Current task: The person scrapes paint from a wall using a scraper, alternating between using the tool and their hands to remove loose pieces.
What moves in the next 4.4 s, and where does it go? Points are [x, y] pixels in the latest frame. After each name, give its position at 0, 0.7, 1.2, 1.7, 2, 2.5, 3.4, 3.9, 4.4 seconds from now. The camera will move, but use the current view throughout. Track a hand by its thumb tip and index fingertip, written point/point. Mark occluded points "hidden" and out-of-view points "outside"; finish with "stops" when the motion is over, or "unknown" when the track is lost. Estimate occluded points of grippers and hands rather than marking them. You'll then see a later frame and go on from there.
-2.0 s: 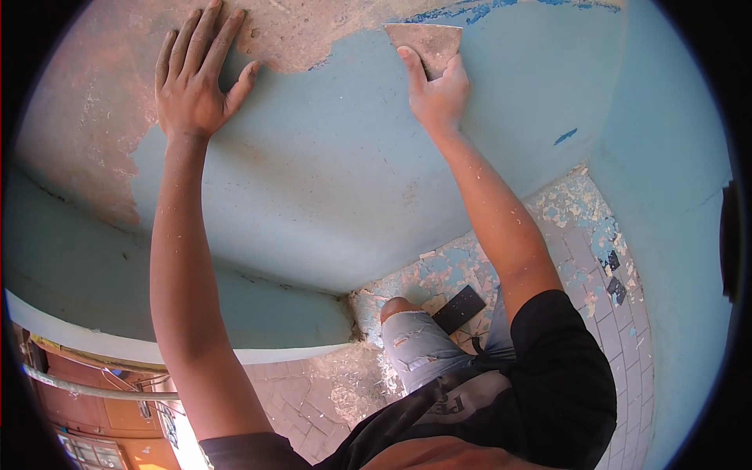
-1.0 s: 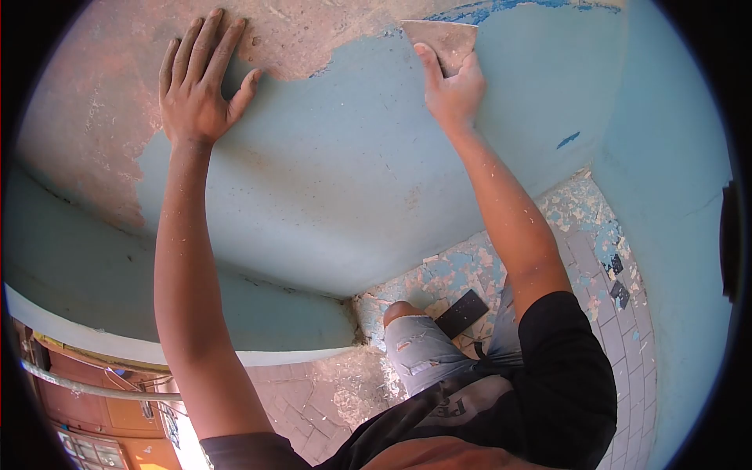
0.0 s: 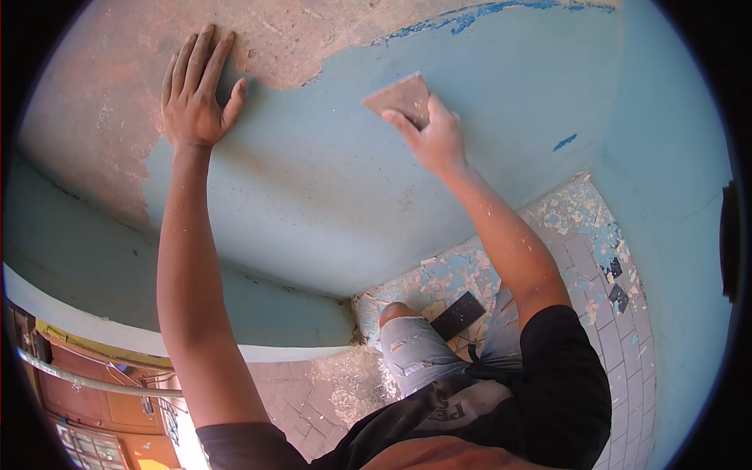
metal paint scraper: [404, 102] [463, 269] [478, 264] [474, 264] [466, 268] [459, 215] [276, 16] [280, 32] [271, 86]
left hand: [244, 73]/[233, 32] [464, 135]/[484, 102] [330, 79]/[331, 32] [327, 84]/[326, 39] [339, 87]/[337, 45] [203, 133]/[189, 90] [205, 131]/[183, 93] stops
right hand: [385, 115]/[418, 116] [455, 269]/[468, 274] [464, 271]/[490, 255] [461, 271]/[483, 260] [456, 275]/[474, 260] [447, 216]/[453, 219] [247, 47]/[300, 21] [251, 67]/[300, 42] [263, 96]/[271, 37]

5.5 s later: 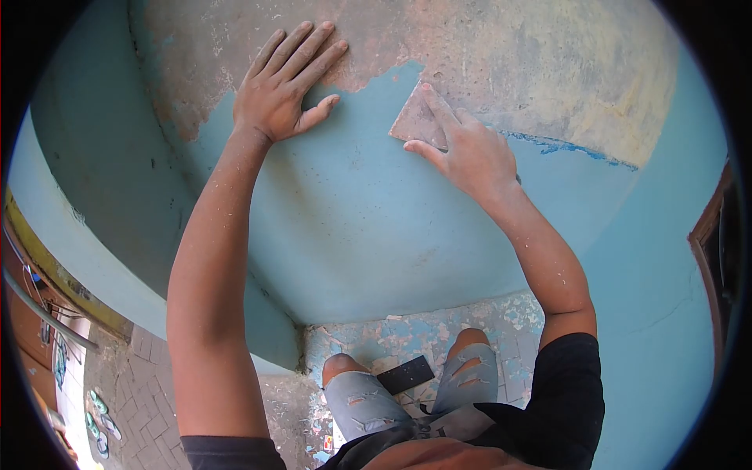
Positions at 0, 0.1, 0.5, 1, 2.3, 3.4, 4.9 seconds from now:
metal paint scraper: [421, 122] [417, 118] [416, 119] [415, 107] [416, 127] [406, 125] [391, 110]
right hand: [409, 149]/[428, 87] [407, 146]/[424, 86] [410, 146]/[429, 88] [401, 135]/[424, 79] [400, 146]/[424, 91] [393, 144]/[418, 89] [377, 137]/[408, 82]

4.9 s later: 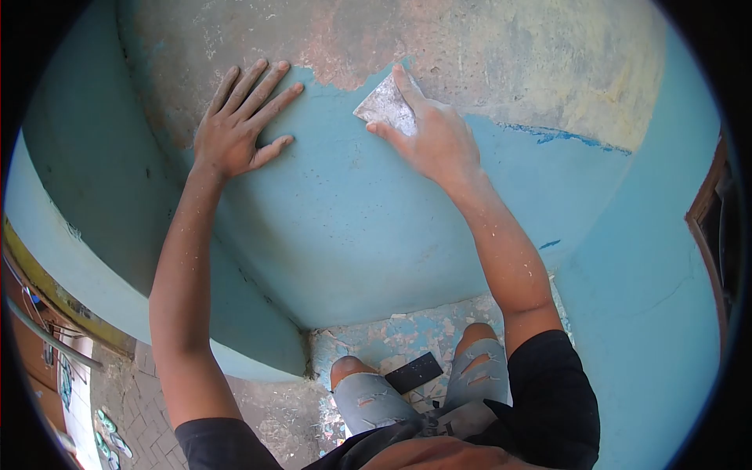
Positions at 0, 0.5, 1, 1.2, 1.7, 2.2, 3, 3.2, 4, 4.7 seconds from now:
metal paint scraper: [389, 107] [411, 126] [399, 91] [395, 109] [398, 116] [386, 85] [442, 349] [440, 351] [445, 346] [446, 343]
left hand: [292, 133]/[302, 85] [290, 134]/[301, 85] [293, 135]/[301, 86] [293, 134]/[304, 85] [293, 135]/[303, 87] [287, 132]/[297, 86] [446, 142]/[434, 80] [454, 206]/[475, 166] [403, 112]/[428, 74] [404, 111]/[428, 73]
right hand: [377, 134]/[404, 78] [395, 145]/[419, 90] [389, 114]/[414, 58] [382, 131]/[406, 75] [379, 131]/[408, 74] [371, 108]/[404, 51] [440, 335]/[434, 345] stops

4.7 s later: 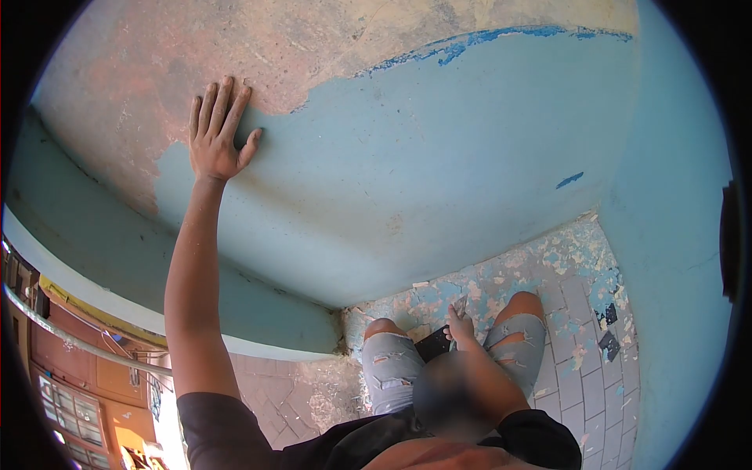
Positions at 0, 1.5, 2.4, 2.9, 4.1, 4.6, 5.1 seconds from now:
metal paint scraper: [458, 313] [453, 213] [459, 86] [441, 88] [436, 92] [427, 92] [427, 92]
left hand: [257, 124]/[248, 85] [253, 96]/[259, 51] [265, 64]/[253, 13] [263, 63]/[251, 15] stops
right hand: [449, 305]/[451, 313] [439, 213]/[441, 216] [428, 80]/[462, 89] [403, 88]/[452, 86] [406, 86]/[436, 96] [389, 90]/[427, 93] [389, 91]/[425, 94]

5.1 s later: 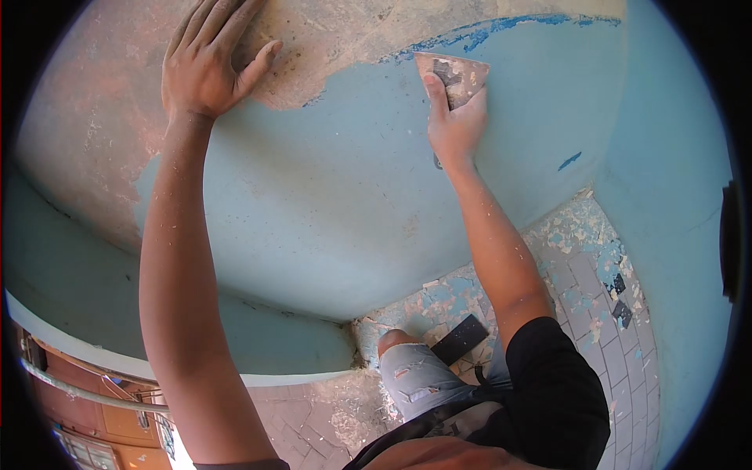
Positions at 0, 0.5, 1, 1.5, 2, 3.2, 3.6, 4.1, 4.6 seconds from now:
metal paint scraper: [454, 80] [451, 81] [438, 85] [430, 84] [430, 90] [430, 91] [429, 94] [429, 96] [413, 104]
right hand: [416, 79]/[447, 83] [412, 81]/[457, 82] [407, 82]/[451, 84] [404, 82]/[445, 85] [403, 86]/[443, 90] [394, 92]/[433, 97] [401, 90]/[440, 92] [403, 92]/[442, 96] [393, 99]/[432, 100]

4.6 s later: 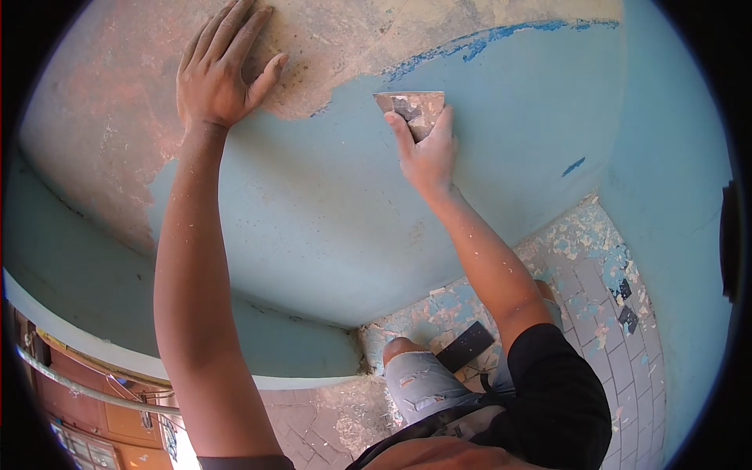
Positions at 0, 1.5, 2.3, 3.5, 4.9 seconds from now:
metal paint scraper: [415, 114] [452, 315] [449, 324] [280, 41] [274, 62]
left hand: [276, 56]/[255, 8] [425, 210]/[450, 188] [257, 155]/[210, 125] [185, 220]/[158, 190] [184, 210]/[157, 183]
right hand: [395, 109]/[434, 109] [440, 319]/[458, 313] [439, 326]/[452, 322] [252, 70]/[304, 31] [240, 96]/[292, 55]

